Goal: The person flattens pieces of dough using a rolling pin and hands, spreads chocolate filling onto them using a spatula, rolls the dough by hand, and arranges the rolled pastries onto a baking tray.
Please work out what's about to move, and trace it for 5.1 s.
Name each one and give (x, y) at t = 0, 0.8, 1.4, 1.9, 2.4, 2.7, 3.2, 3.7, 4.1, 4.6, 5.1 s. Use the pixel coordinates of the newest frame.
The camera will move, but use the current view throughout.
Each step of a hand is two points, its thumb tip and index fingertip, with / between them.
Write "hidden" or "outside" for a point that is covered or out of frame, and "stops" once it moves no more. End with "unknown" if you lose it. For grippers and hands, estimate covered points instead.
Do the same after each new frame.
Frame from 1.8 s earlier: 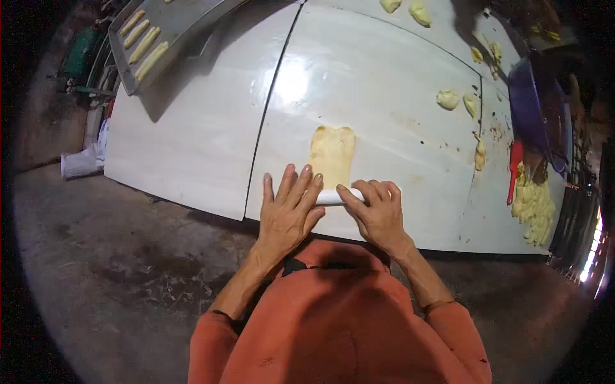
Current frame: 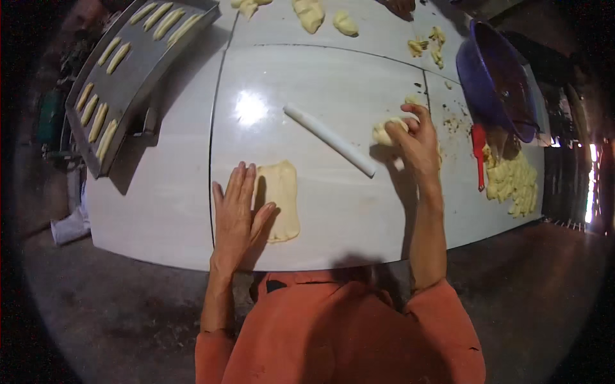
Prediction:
white rolling pin: (330, 140) (330, 140) (337, 204) (333, 158) (343, 197) (348, 222) (338, 163) (356, 138) (422, 141) (462, 158) (462, 158)
oval pale dough piece: (386, 132) (339, 197) (336, 199) (336, 192) stops
brown-stained dough piece: (432, 152) (432, 152) (432, 152) (432, 152) (432, 152) (432, 152) (432, 152) (432, 152) (428, 149) (423, 145) (397, 191)
left hand: (272, 204)/(252, 166) (340, 232)/(332, 194) (325, 213)/(306, 183) (320, 115)/(304, 85) (333, 194)/(322, 159) (335, 236)/(324, 208) (317, 133)/(300, 106) (330, 172)/(322, 139) (333, 196)/(322, 161) (387, 203)/(380, 171) (386, 199)/(376, 168)
right hand: (390, 121)/(395, 113) (341, 207)/(350, 173) (358, 200)/(358, 172) (349, 124)/(355, 96) (350, 209)/(346, 178) (358, 225)/(347, 211) (345, 136)/(351, 110) (361, 143)/(365, 128) (421, 153)/(432, 135) (421, 151)/(426, 135) (402, 170)/(399, 157)

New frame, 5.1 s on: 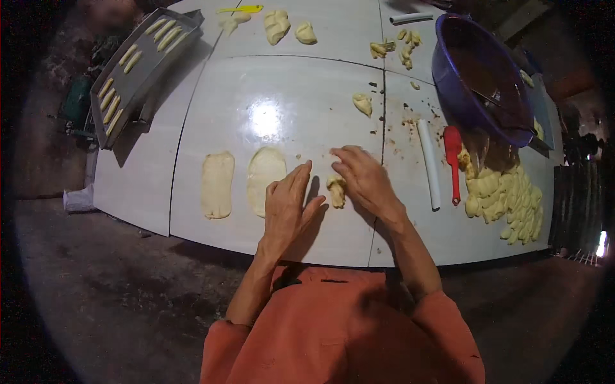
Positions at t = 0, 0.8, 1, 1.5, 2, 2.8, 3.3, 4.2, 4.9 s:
white rolling pin: (430, 164) (430, 164) (430, 164) (430, 164) (430, 157) (327, 175) (331, 163) (329, 194) (321, 147)
brown-stained dough piece: (336, 190) (338, 187) (324, 191) (320, 187) (332, 190) (326, 190) (323, 181) (325, 190) (322, 183)
left hand: (322, 197)/(310, 163) (338, 211)/(336, 175) (322, 208)/(317, 174) (333, 230)/(318, 188) (342, 219)/(329, 182) (313, 172)/(300, 146) (321, 148)/(316, 111) (323, 197)/(307, 168) (313, 96)/(306, 75)
right hand: (337, 167)/(338, 154) (344, 183)/(343, 164) (329, 193)/(328, 176) (312, 213)/(320, 168) (413, 163)/(428, 148) (337, 165)/(341, 140) (338, 177)/(337, 154) (338, 197)/(338, 170) (329, 154)/(325, 124)

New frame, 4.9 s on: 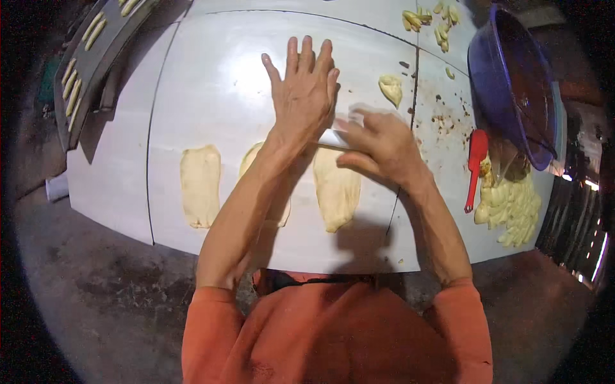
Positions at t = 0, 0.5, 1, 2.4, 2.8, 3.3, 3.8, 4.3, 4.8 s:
white rolling pin: (338, 139) (413, 142) stops
red spatula: (475, 166) (475, 166) (475, 166) (529, 146) (493, 95) (500, 111) (515, 123) (456, 172) (374, 193)
left hand: (333, 70)/(326, 40) (346, 176)/(330, 134) (349, 242)/(332, 202) (282, 242)/(255, 214) (284, 246)/(263, 218) (282, 245)/(266, 219) (285, 245)/(267, 219) (292, 237)/(280, 211) (296, 240)/(284, 214)
right hand: (348, 149)/(347, 111) (336, 183)/(345, 132) (341, 250)/(344, 202) (528, 158)/(530, 149) (502, 102)/(498, 91) (504, 116)/(502, 106) (518, 121)/(509, 119) (463, 174)/(457, 157) (393, 198)/(385, 185)

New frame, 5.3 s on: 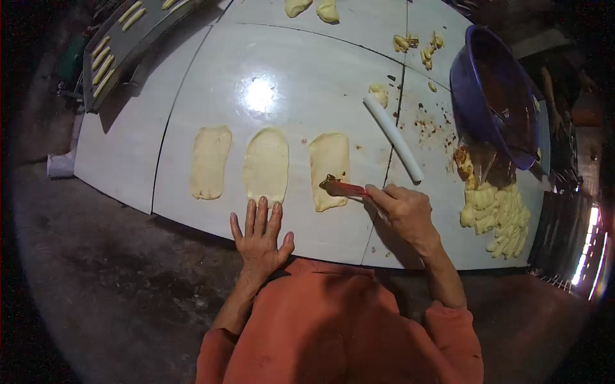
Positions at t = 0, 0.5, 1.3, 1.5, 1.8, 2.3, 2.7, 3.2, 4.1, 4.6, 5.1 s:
red spatula: (357, 191) (414, 162) (476, 115) (484, 114) (489, 116) (339, 168) (293, 181) (302, 185) (489, 115) (483, 119) (485, 113)
left hand: (287, 230)/(277, 201) (287, 230)/(263, 200) (280, 229)/(262, 203) (278, 229)/(261, 204) (278, 231)/(257, 204) (294, 232)/(273, 200) (305, 220)/(286, 182) (291, 220)/(270, 183) (267, 224)/(251, 194) (264, 223)/(247, 194) (271, 223)/(252, 190)
right hand: (373, 196)/(371, 185) (423, 163)/(419, 153) (479, 119)/(478, 114) (487, 116)/(482, 116) (493, 117)/(486, 116) (358, 168)/(352, 158) (307, 187)/(314, 180) (317, 191)/(323, 185) (490, 116)/(494, 113) (486, 121)/(482, 120) (492, 116)/(486, 115)

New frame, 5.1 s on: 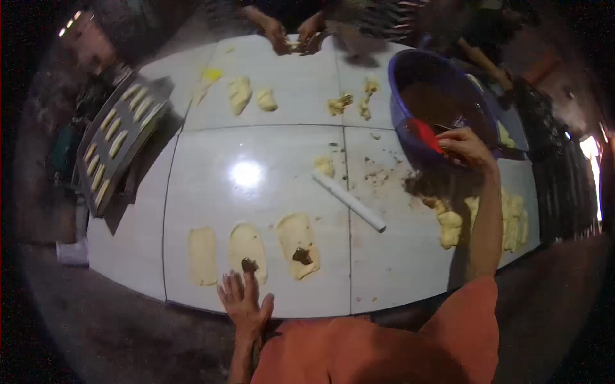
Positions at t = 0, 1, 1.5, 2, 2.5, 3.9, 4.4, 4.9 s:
red spatula: (430, 140) (233, 264) (238, 261) (336, 197) (458, 150) (420, 204) stops
small yellow banana slice: hidden hidden hidden hidden hidden (352, 114) (364, 121) (388, 153)
left hand: (271, 293)/(248, 269) (245, 287)/(227, 257) (238, 297)/(219, 266) (226, 292)/(205, 267) (218, 289)/(204, 267) (218, 302)/(206, 285) (212, 301)/(203, 283) (210, 297)/(200, 280)
right hand: (440, 139)/(437, 139) (235, 269)/(242, 265) (242, 265)/(247, 258) (345, 208)/(347, 203) (466, 156)/(469, 159) (348, 117)/(354, 108) (363, 121)/(367, 121) (381, 156)/(383, 150)

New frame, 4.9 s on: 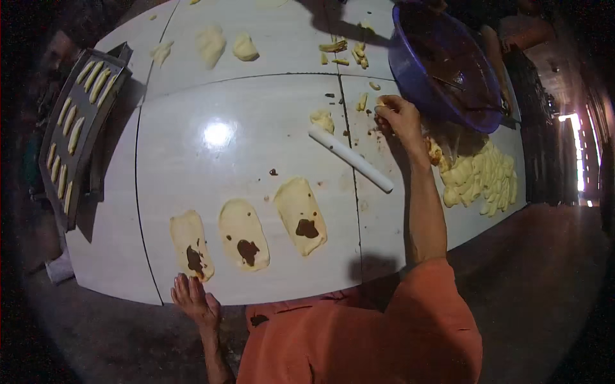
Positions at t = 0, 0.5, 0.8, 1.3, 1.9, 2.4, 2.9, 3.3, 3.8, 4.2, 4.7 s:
brown-stained dough piece: (301, 216) (301, 216) (299, 214) (299, 212) (296, 207) (296, 203) (296, 199) (296, 197) (294, 195) (287, 199) (288, 201)
small yellow banana slice: (381, 104) (311, 235) (312, 229) (309, 227) hidden hidden hidden hidden hidden hidden hidden
left hand: (205, 291)/(190, 274) (279, 269)/(278, 257) (302, 257)/(302, 246) (304, 249)/(302, 242) (292, 237)/(288, 223) (287, 225)/(282, 219) (280, 225)/(274, 205) (306, 221)/(273, 176) (297, 216)/(266, 177) (298, 217)/(269, 180) (287, 227)/(259, 190)
right hand: (374, 106)/(375, 100) (315, 234)/(315, 221) (322, 230)/(320, 218) (325, 237)/(326, 228) (324, 220)/(315, 208) (317, 204)/(319, 198) (319, 208)/(315, 186) (308, 215)/(299, 169) (309, 206)/(302, 164) (274, 201)/(273, 160) (443, 107)/(429, 93)

